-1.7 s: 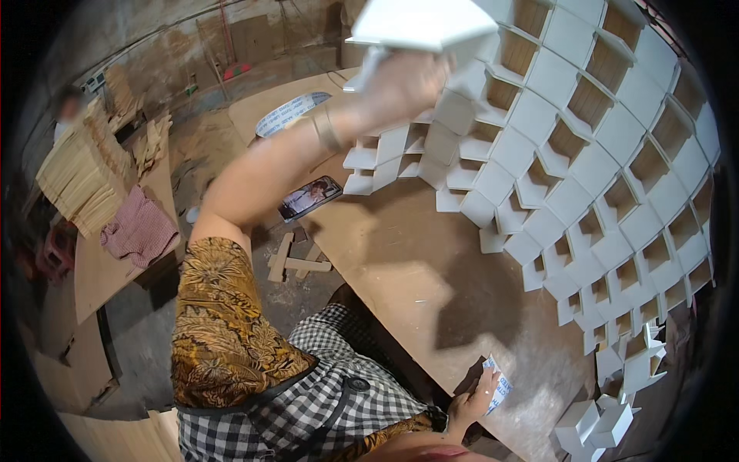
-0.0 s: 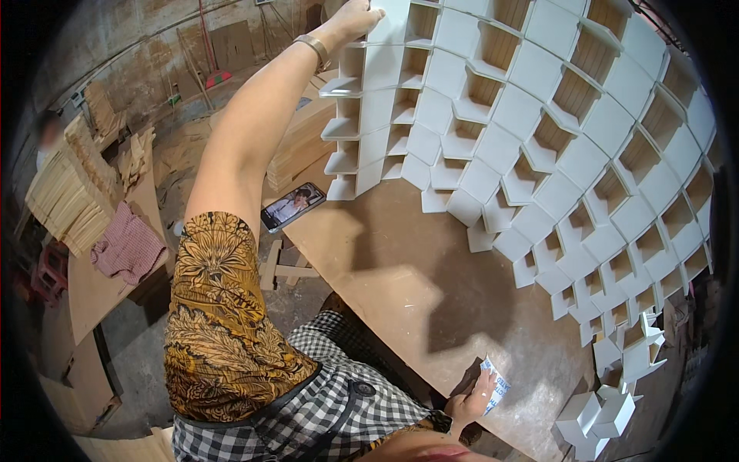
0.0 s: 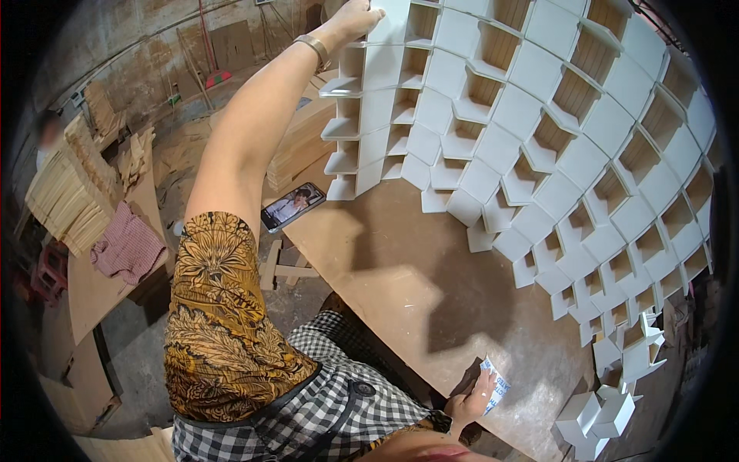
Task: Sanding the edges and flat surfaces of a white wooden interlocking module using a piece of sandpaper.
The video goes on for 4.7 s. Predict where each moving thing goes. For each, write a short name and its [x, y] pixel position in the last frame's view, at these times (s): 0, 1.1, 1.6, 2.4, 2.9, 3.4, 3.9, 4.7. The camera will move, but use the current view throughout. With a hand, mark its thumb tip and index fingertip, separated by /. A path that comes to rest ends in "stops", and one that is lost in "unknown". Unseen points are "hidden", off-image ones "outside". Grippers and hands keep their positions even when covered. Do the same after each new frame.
left hand: [382, 14]/[389, 19] [381, 17]/[388, 23] [389, 18]/[380, 25] [337, 43]/[339, 39] [333, 40]/[331, 40] [320, 42]/[320, 34] [339, 91]/[331, 82] [349, 86]/[333, 78]

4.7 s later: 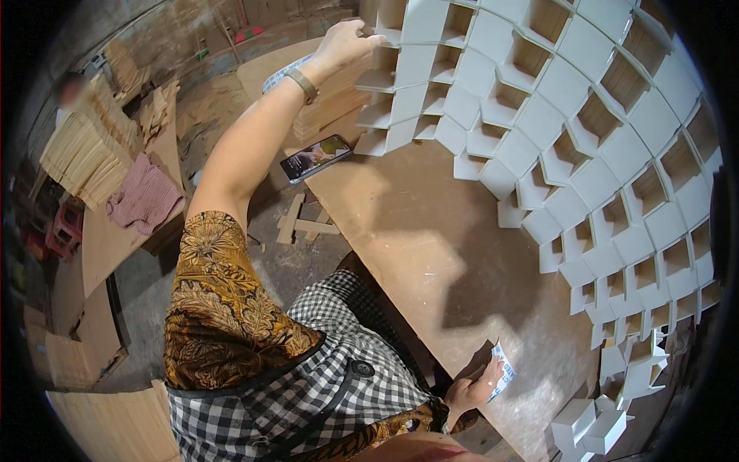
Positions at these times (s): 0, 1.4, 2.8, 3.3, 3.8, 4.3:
white wooden interlocking module: [605, 430] [605, 430] [605, 430] [611, 424] [617, 402] [611, 386]
sandpaper with blue-printed backing: [500, 371] [501, 373] [488, 349] [492, 341] [495, 357] [497, 372]
left hand: [384, 40]/[367, 32] [406, 46]/[384, 31] [583, 410]/[607, 398] [589, 449]/[603, 449] [616, 400]/[621, 393] [609, 376]/[608, 361]
right hand: [486, 369]/[496, 358] [483, 370]/[494, 358] [461, 353]/[480, 340] [432, 328]/[444, 305] [432, 362]/[446, 345] [466, 362]/[484, 347]

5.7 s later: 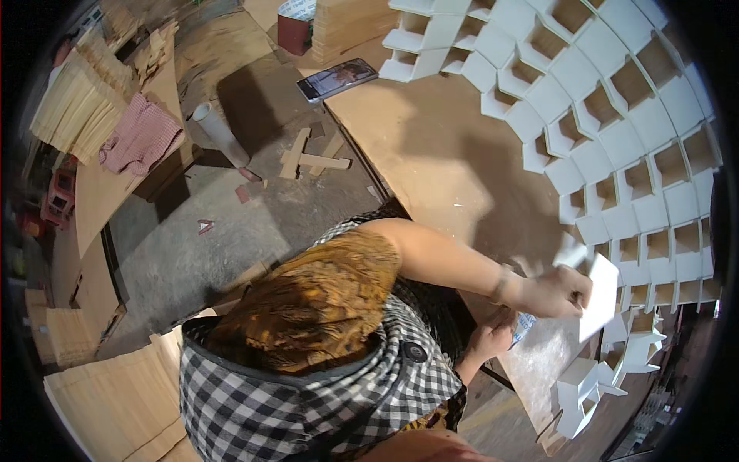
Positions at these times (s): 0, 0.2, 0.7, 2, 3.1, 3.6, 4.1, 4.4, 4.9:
white wooden interlocking module: [589, 289] [525, 224] [510, 253] [500, 239] [514, 243] [508, 239] [503, 248] [509, 247] [512, 240]
sandpaper with blue-printed backing: [521, 327] [523, 318] [524, 317] [536, 253] [515, 252] [511, 242] [544, 234] [536, 278] [517, 279]
left hand: [577, 312]/[577, 304] [531, 256]/[528, 252] [478, 295]/[491, 293] [507, 259]/[523, 246] [498, 270]/[515, 256] [495, 278]/[509, 271] [502, 275]/[517, 268] [496, 279]/[514, 270] [497, 280]/[511, 272]
right hand: [502, 313]/[511, 303] [505, 317]/[515, 303] [507, 316]/[516, 304] [517, 267]/[523, 233] [504, 279]/[497, 232] [501, 262]/[493, 221] [531, 251]/[527, 214] [523, 300]/[518, 261] [501, 294]/[503, 257]

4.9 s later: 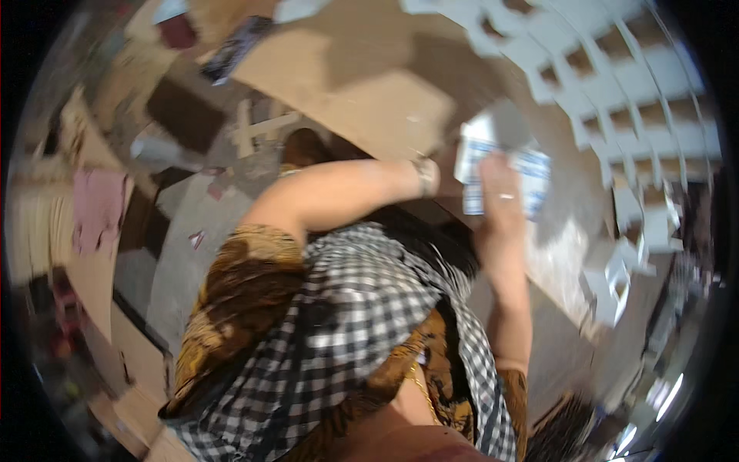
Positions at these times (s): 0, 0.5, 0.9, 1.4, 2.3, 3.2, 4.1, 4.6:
white wooden interlocking module: [491, 139] [501, 143] [505, 143] [494, 150] [492, 143] [492, 131] [463, 112] [460, 117]
sandpaper with blue-printed backing: [508, 182] [525, 185] [506, 186] [518, 142] [534, 217] [543, 225] [531, 129] [518, 96]
left hand: [488, 186]/[501, 172] [498, 183]/[505, 162] [500, 190]/[513, 163] [505, 180]/[516, 154] [492, 172]/[509, 164] [485, 155]/[507, 139] [445, 148]/[436, 147] [448, 152]/[441, 152]
right hand: [496, 203]/[485, 163] [512, 205]/[503, 157] [497, 208]/[483, 164] [518, 164]/[500, 120] [520, 240]/[513, 203] [523, 251]/[529, 212] [512, 142]/[508, 107] [503, 102]/[490, 70]

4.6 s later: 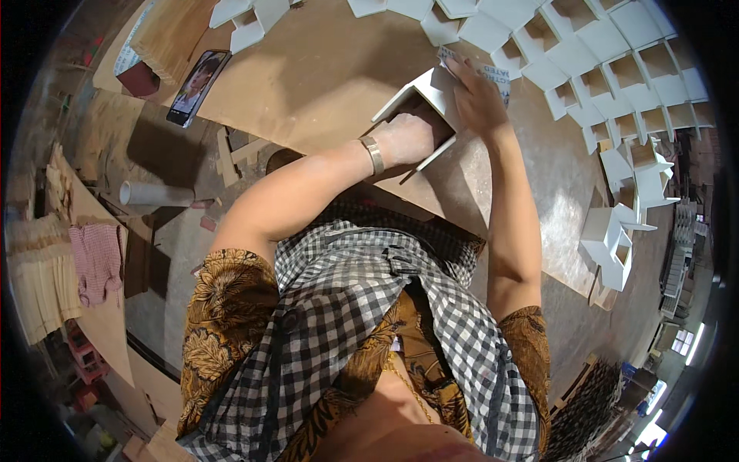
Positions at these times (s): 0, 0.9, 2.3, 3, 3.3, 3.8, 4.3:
white wooden interlocking module: [424, 110] [424, 113] [444, 94] [445, 92] [445, 90] [437, 96] [448, 93]
sandpaper with blue-printed backing: [478, 77] [465, 96] [510, 145] [454, 109] [453, 104] [462, 64] [404, 113]
left hand: [419, 148]/[412, 149] [446, 143]/[454, 130] [446, 120]/[444, 112] [443, 142]/[456, 120] [441, 129]/[452, 114] [434, 125]/[455, 106] [445, 143]/[452, 134]
right hand: [464, 87]/[444, 57] [462, 116]/[445, 94] [506, 178]/[499, 146] [442, 141]/[426, 105] [464, 124]/[442, 96] [454, 64]/[465, 56] [410, 134]/[417, 128]

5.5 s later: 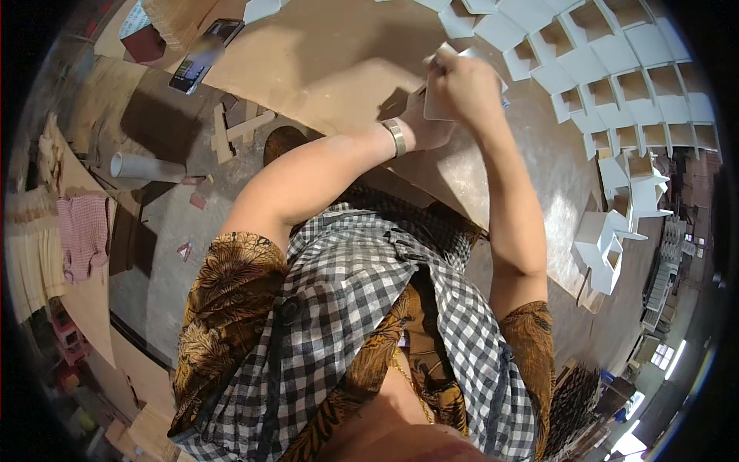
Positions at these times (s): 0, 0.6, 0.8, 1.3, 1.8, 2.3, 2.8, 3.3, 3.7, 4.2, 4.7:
white wooden interlocking module: [453, 89] [468, 87] [464, 91] [471, 86] [467, 77] [461, 89] [458, 84] [454, 81] [454, 93] [454, 91] [469, 82]
sandpaper with blue-printed backing: [453, 55] [524, 56] [486, 45] [431, 85] [531, 168] [483, 61] [518, 55] [464, 61] [461, 65] [456, 62] [484, 92]
left hand: [453, 117]/[463, 103] [463, 121]/[475, 107] [467, 117]/[477, 101] [459, 125]/[466, 107] [464, 113]/[468, 102] [455, 125]/[453, 125] [457, 117]/[459, 110] [466, 117]/[473, 107] [466, 119]/[469, 108] [477, 104]/[483, 92] [473, 96]/[480, 89]
right hand: [435, 66]/[440, 65] [516, 49]/[527, 57] [486, 38]/[496, 48] [431, 104]/[433, 103] [539, 162]/[540, 176] [482, 60]/[489, 64] [501, 51]/[508, 57] [461, 66]/[465, 68] [458, 59]/[466, 64] [449, 67]/[455, 65] [478, 95]/[484, 98]

